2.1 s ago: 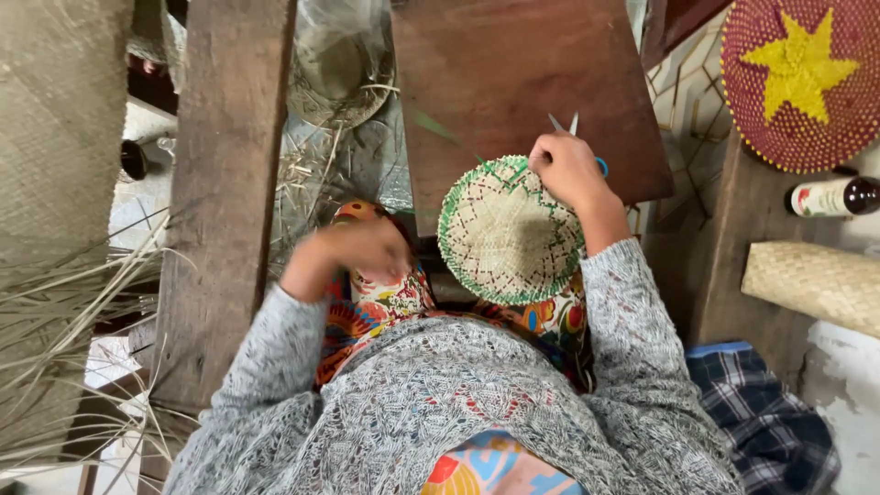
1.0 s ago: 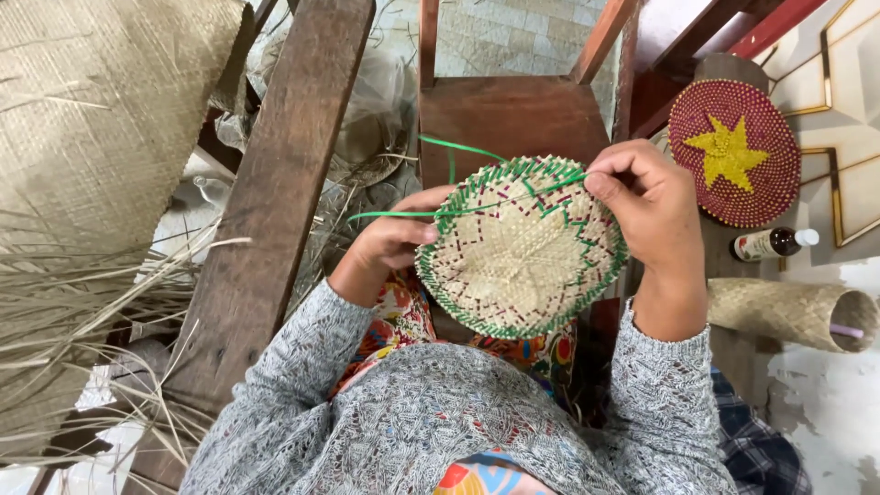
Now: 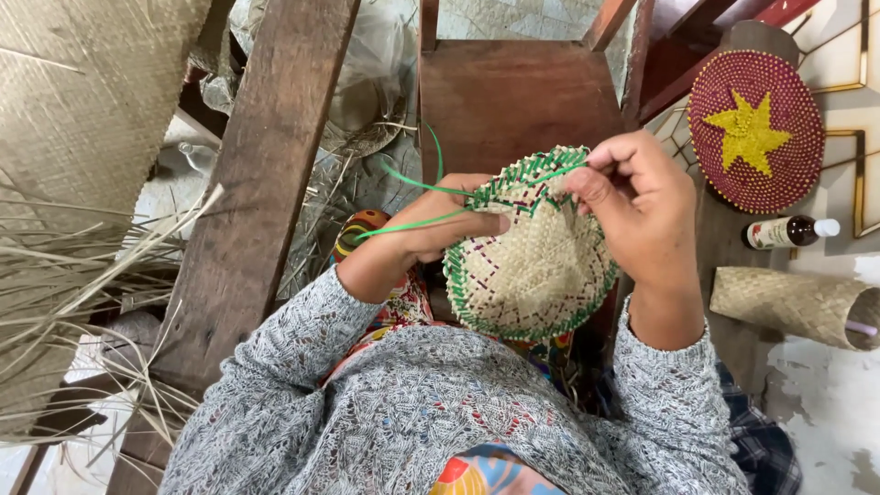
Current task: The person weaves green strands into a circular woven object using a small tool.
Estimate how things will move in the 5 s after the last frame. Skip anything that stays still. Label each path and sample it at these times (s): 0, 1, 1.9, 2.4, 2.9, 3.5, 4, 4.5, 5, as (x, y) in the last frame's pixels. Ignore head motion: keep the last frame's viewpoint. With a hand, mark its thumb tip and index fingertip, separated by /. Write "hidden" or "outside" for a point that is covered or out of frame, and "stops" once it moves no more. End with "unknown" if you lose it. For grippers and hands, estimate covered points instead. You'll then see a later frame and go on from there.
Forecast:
round woven straw mat with green rim: (532, 247) (516, 272) (515, 280) (514, 283) (515, 281) (513, 278) (511, 279) (519, 269) (517, 269)
long green strand: (419, 223) (414, 156) (411, 172) (409, 181) (412, 169) (421, 167) (423, 169) (430, 159) (437, 149)
thin dark weaving needle: (584, 166) (540, 188) (540, 194) (531, 198) (531, 199) (527, 204) (524, 206) (530, 203) (537, 193)
left hand: (507, 224)/(515, 196) (504, 241)/(512, 221) (490, 242)/(498, 226) (500, 248)/(509, 235) (494, 245)/(508, 232) (490, 239)/(506, 225) (487, 232)/(503, 228) (493, 263)/(510, 220) (487, 254)/(501, 233)
right hand: (575, 168)/(593, 167) (562, 157)/(568, 160) (555, 159)/(560, 161) (533, 164)/(542, 164) (537, 163)/(546, 163) (536, 166)/(545, 171) (532, 169)/(542, 174) (539, 164)/(550, 169) (543, 159)/(555, 168)

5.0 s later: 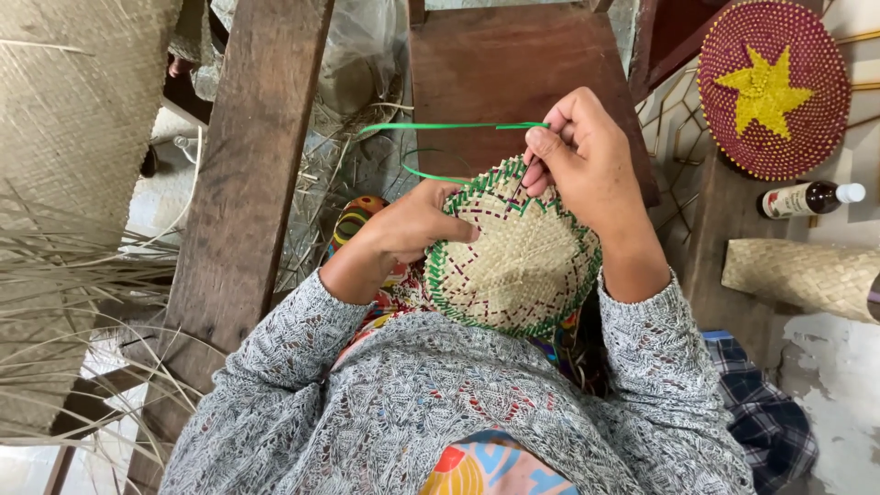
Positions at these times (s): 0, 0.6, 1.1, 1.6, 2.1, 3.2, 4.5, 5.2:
round woven straw mat with green rim: (513, 249) (508, 249) (507, 250) (507, 253) (503, 250) (521, 257) (566, 250) (579, 209)
long green strand: (419, 127) (417, 125) (414, 124) (408, 135) (409, 137) (435, 139) (457, 90) (469, 103)
thin dark weaving needle: (528, 168) (525, 169) (522, 169) (518, 179) (514, 183) (523, 200) (537, 216) (541, 220)
left hand: (481, 234)/(495, 211) (479, 238)/(493, 217) (478, 235)/(493, 205) (480, 240)/(494, 208) (477, 236)/(492, 205) (499, 229)/(511, 210) (529, 254)/(536, 230) (531, 238)/(526, 204)
right hand: (533, 130)/(547, 139) (530, 134)/(546, 142) (529, 129)/(542, 135) (522, 143)/(534, 146) (525, 142)/(538, 148) (525, 165)/(533, 154) (521, 176)/(534, 175) (512, 194)/(520, 173)

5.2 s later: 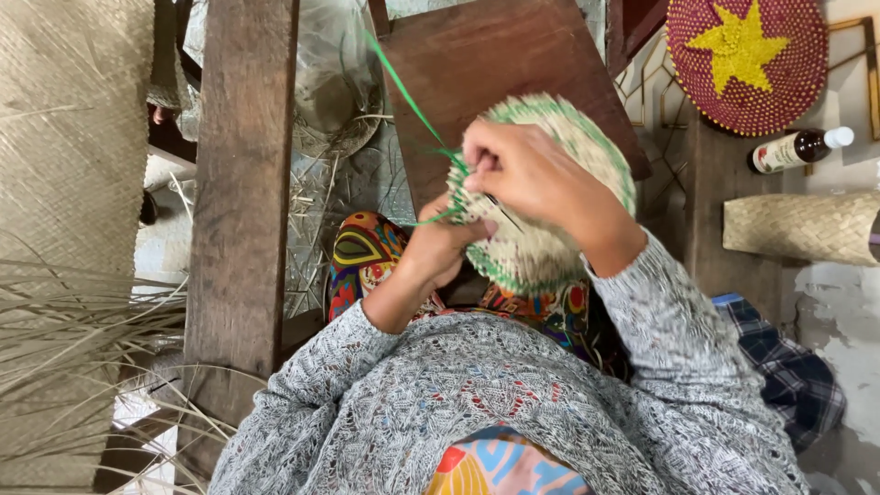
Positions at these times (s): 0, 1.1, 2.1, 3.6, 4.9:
round woven straw mat with green rim: (542, 193) (512, 137) (513, 163) (500, 147) (501, 160)
long green strand: (413, 107) (391, 152) (398, 147) (394, 139) (391, 171)
thin dark weaving needle: (502, 209) (511, 221) (493, 235) (490, 226) hidden
left hand: (500, 227)/(490, 195) (474, 207)/(460, 179) (458, 202)/(447, 181) (436, 193)/(433, 180) (458, 234)/(454, 216)
right hand: (470, 188)/(474, 166) (508, 225)/(506, 221) (484, 231)/(487, 230) (487, 229)/(485, 230) (485, 234)/(487, 241)

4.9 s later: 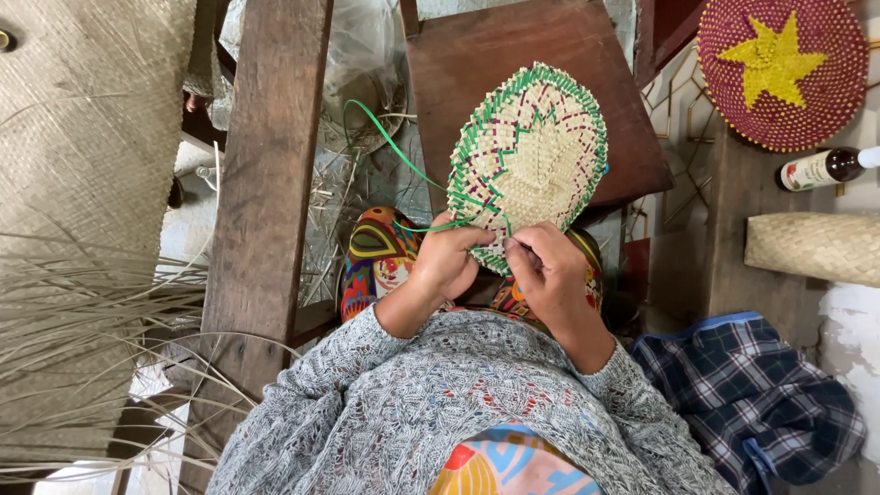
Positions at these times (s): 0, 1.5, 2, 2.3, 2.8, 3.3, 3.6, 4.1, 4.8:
round woven straw mat with green rim: (528, 165) (532, 161) (471, 132) (403, 122) (420, 124) (488, 150) (513, 165) (518, 182) (515, 185)
long green strand: (419, 170) (472, 203) (542, 189) (550, 177) (555, 164) (631, 207) (621, 301) (611, 355) (646, 287)
left hand: (480, 237)/(476, 219) (490, 218)/(491, 206) (433, 184)/(423, 165) (367, 169)/(329, 164) (394, 182)/(369, 163) (452, 209)/(437, 184) (475, 226)/(460, 192) (486, 233)/(476, 197) (495, 244)/(487, 208)
right hand: (509, 238)/(511, 246) (592, 219)/(585, 230) (732, 229)/(723, 225) (818, 244)/(791, 247) (803, 214)/(783, 220) (540, 211)/(543, 203) (546, 189)/(542, 188) (561, 188)/(561, 184) (556, 173)/(557, 170)

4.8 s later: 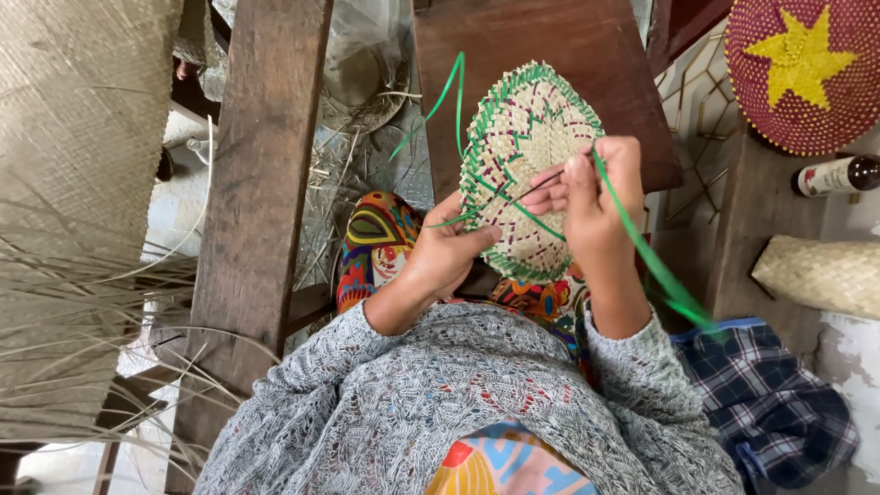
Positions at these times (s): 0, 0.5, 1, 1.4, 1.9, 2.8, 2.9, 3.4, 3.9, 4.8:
round woven straw mat with green rim: (532, 169) (524, 185) (522, 187) (525, 194) (519, 203) (524, 190) (503, 171) (506, 177) (507, 199) (484, 195)
long green strand: (667, 282) (753, 194) (712, 254) (731, 219) (718, 214) (508, 223) (512, 236) (493, 186) (494, 197) (486, 213)
thin dark weaving needle: (545, 183) (533, 187) (522, 194) (522, 199) (513, 214) (498, 206) (497, 205) (487, 200) (492, 204) (490, 189)
left hand: (508, 231)/(501, 193) (502, 232)/(500, 193) (503, 232)/(502, 186) (501, 237)/(506, 190) (491, 247)/(500, 194) (480, 195)/(468, 184) (457, 180)/(446, 171) (479, 191)/(457, 147) (476, 199)/(456, 157) (464, 196)/(434, 133)
right hand: (581, 158)/(580, 155) (554, 158)/(564, 156) (554, 161)/(556, 161) (543, 167)/(549, 166) (530, 192)/(538, 190) (536, 281)/(539, 276) (550, 302)/(552, 300) (496, 186)/(503, 179) (503, 169)/(498, 168) (502, 177)/(510, 154)

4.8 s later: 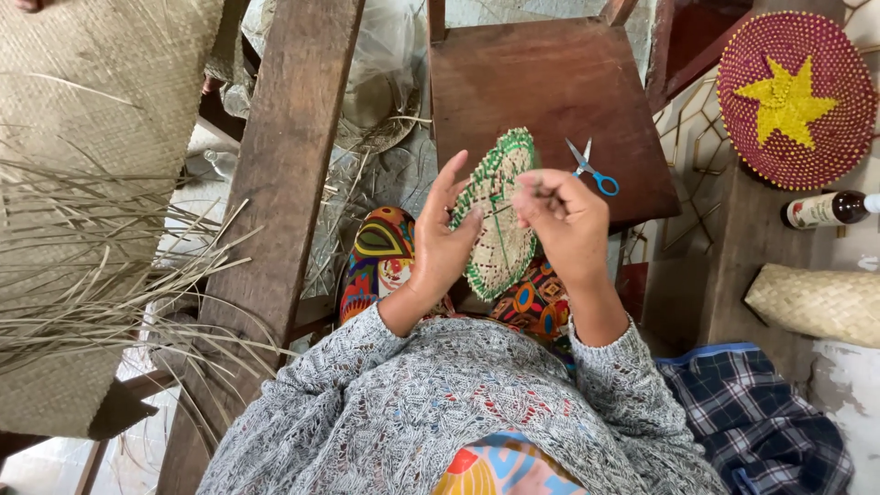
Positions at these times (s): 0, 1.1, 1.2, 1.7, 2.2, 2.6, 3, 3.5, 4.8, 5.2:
round woven straw mat with green rim: (498, 214) (511, 223) (515, 232) (516, 256) (517, 269) (509, 269) (503, 269) (506, 269) (527, 263) (534, 265)
long green strand: (499, 231) (504, 206) (488, 185) (488, 178) (471, 210) (462, 213) (462, 233) (485, 251) (503, 283) (508, 266)
thin dark weaving needle: (503, 209) (521, 224) (523, 226) (523, 241) (519, 252) (509, 248) (505, 249) (502, 249) (532, 256) (538, 257)
left hand: (478, 215)/(454, 155) (495, 220)/(504, 195) (499, 227)/(502, 201) (491, 215)/(497, 208) (442, 174)/(451, 174) (425, 175)/(439, 164) (441, 189)/(472, 183) (484, 235)/(477, 183) (498, 245)/(502, 228) (503, 243)/(510, 228)
right hand: (516, 197)/(524, 176) (507, 192)/(495, 189) (492, 177)/(479, 166) (498, 183)/(500, 158) (496, 204)/(493, 196) (486, 208)/(481, 192) (484, 209)/(483, 199) (472, 218)/(477, 211) (519, 349)/(541, 360) (530, 293)/(532, 302)

